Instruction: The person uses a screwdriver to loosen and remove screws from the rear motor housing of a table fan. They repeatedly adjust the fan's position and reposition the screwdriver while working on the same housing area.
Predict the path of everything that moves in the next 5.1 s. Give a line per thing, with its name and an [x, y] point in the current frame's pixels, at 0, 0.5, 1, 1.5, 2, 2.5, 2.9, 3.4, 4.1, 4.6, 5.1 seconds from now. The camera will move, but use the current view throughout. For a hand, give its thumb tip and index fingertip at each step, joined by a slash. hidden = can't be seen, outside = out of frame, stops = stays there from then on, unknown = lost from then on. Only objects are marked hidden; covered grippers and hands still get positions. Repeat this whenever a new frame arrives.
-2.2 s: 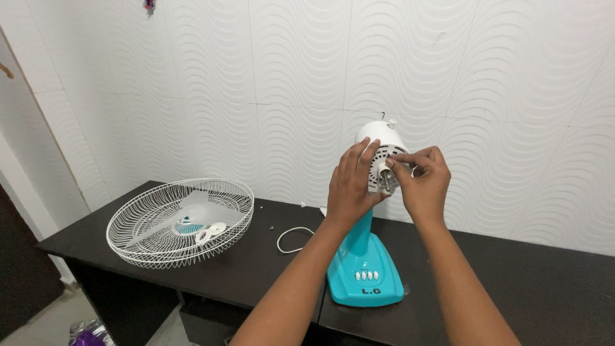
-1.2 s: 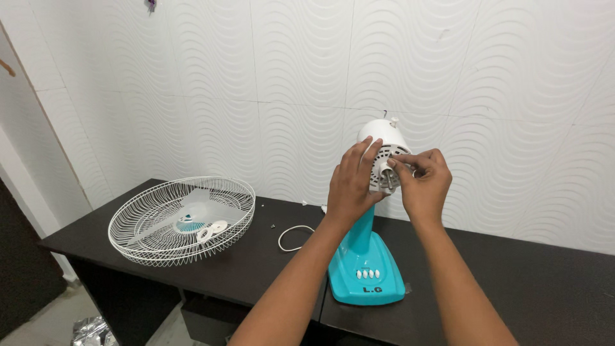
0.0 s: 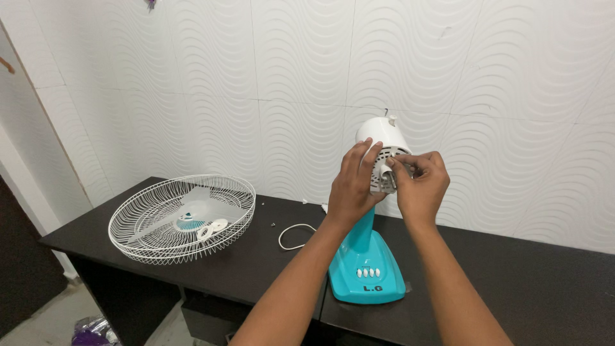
right hand: [389, 160]/[395, 158] [390, 160]/[395, 158] [392, 162]/[395, 164] [393, 160]/[397, 159] [390, 158]/[394, 157] [390, 156]/[406, 134] [392, 155]/[400, 141] [390, 157]/[399, 143] [411, 154]/[420, 138] [426, 226]/[420, 205] [419, 264]/[427, 239]

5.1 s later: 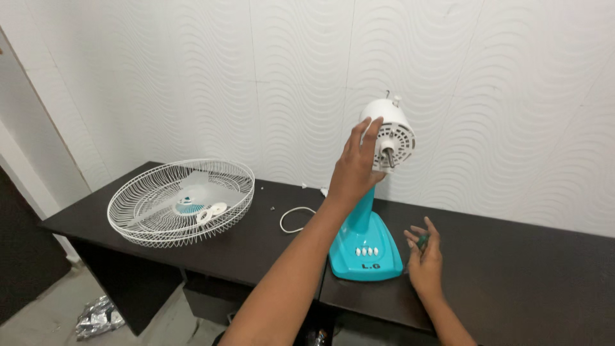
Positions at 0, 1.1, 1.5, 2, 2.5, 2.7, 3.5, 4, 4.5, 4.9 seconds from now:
green screwdriver: [423, 241] [431, 226] [447, 167] [429, 160] [412, 157] [412, 156] [411, 157] [410, 158] [413, 158] [417, 159]
right hand: [416, 244]/[425, 220] [435, 227]/[439, 228] [450, 180]/[464, 164] [421, 159]/[422, 150] [406, 156]/[409, 149] [406, 158]/[410, 151] [405, 158]/[408, 151] [404, 154]/[406, 150] [407, 153]/[408, 149] [411, 150]/[404, 154]

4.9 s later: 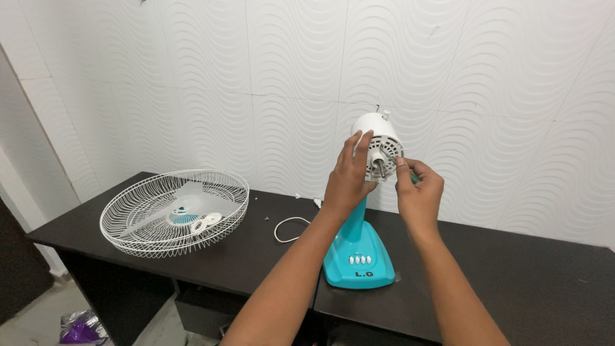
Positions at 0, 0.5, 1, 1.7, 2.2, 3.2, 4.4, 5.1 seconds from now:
teal and white table fan: [356, 213] [356, 213] [357, 213] [356, 214] [359, 212] [365, 213] [359, 205] [404, 218]
green screwdriver: [405, 169] [408, 168] [396, 163] [398, 166] [413, 256] [423, 286] [369, 201] hidden
left hand: [377, 185]/[372, 132] [377, 184]/[372, 132] [376, 184]/[373, 132] [377, 184]/[373, 133] [378, 185]/[373, 131] [377, 202]/[353, 152] [346, 243]/[341, 220] [331, 211]/[316, 184]
right hand: [399, 160]/[393, 164] [402, 156]/[400, 156] [390, 164]/[395, 161] [391, 164]/[396, 165] [398, 276]/[411, 255] [403, 299]/[423, 277] [346, 198]/[366, 193] [392, 220]/[401, 208]

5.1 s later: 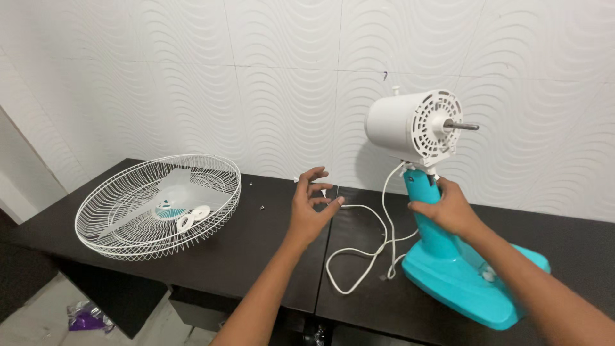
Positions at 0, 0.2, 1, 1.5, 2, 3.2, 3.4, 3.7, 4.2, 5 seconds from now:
teal and white table fan: [429, 204] [458, 201] [421, 209] [412, 203] [415, 200] [422, 199] stops
green screwdriver: hidden hidden [398, 198] [396, 189] [377, 197] [385, 196] stops
left hand: [342, 200]/[322, 168] [355, 213]/[313, 161] [344, 228]/[329, 188] [342, 225]/[329, 190] [342, 224]/[329, 188] [355, 236]/[335, 189] [353, 236]/[337, 189] [353, 238]/[339, 191] stops
right hand: [411, 204]/[421, 189] [431, 210]/[430, 183] [401, 228]/[398, 208] [393, 231]/[387, 194] [370, 227]/[375, 208] [375, 223]/[381, 204] stops

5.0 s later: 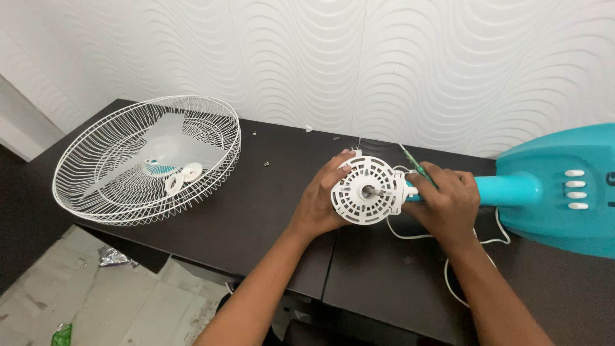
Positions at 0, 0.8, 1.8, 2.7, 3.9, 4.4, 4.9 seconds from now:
green screwdriver: [418, 167] [418, 168] [416, 166] [420, 159] [383, 184] [376, 186] [450, 141]
left hand: [372, 215]/[350, 169] [307, 201]/[301, 153] [268, 161]/[269, 135] [341, 187]/[328, 176] [363, 191]/[352, 179] [364, 192]/[353, 179] [378, 190]/[332, 133]
right hand: [402, 199]/[412, 178] [404, 200]/[412, 178] [398, 198]/[409, 176] [402, 191]/[415, 172] [376, 198]/[373, 183] [374, 194]/[373, 188] [429, 158]/[437, 162]

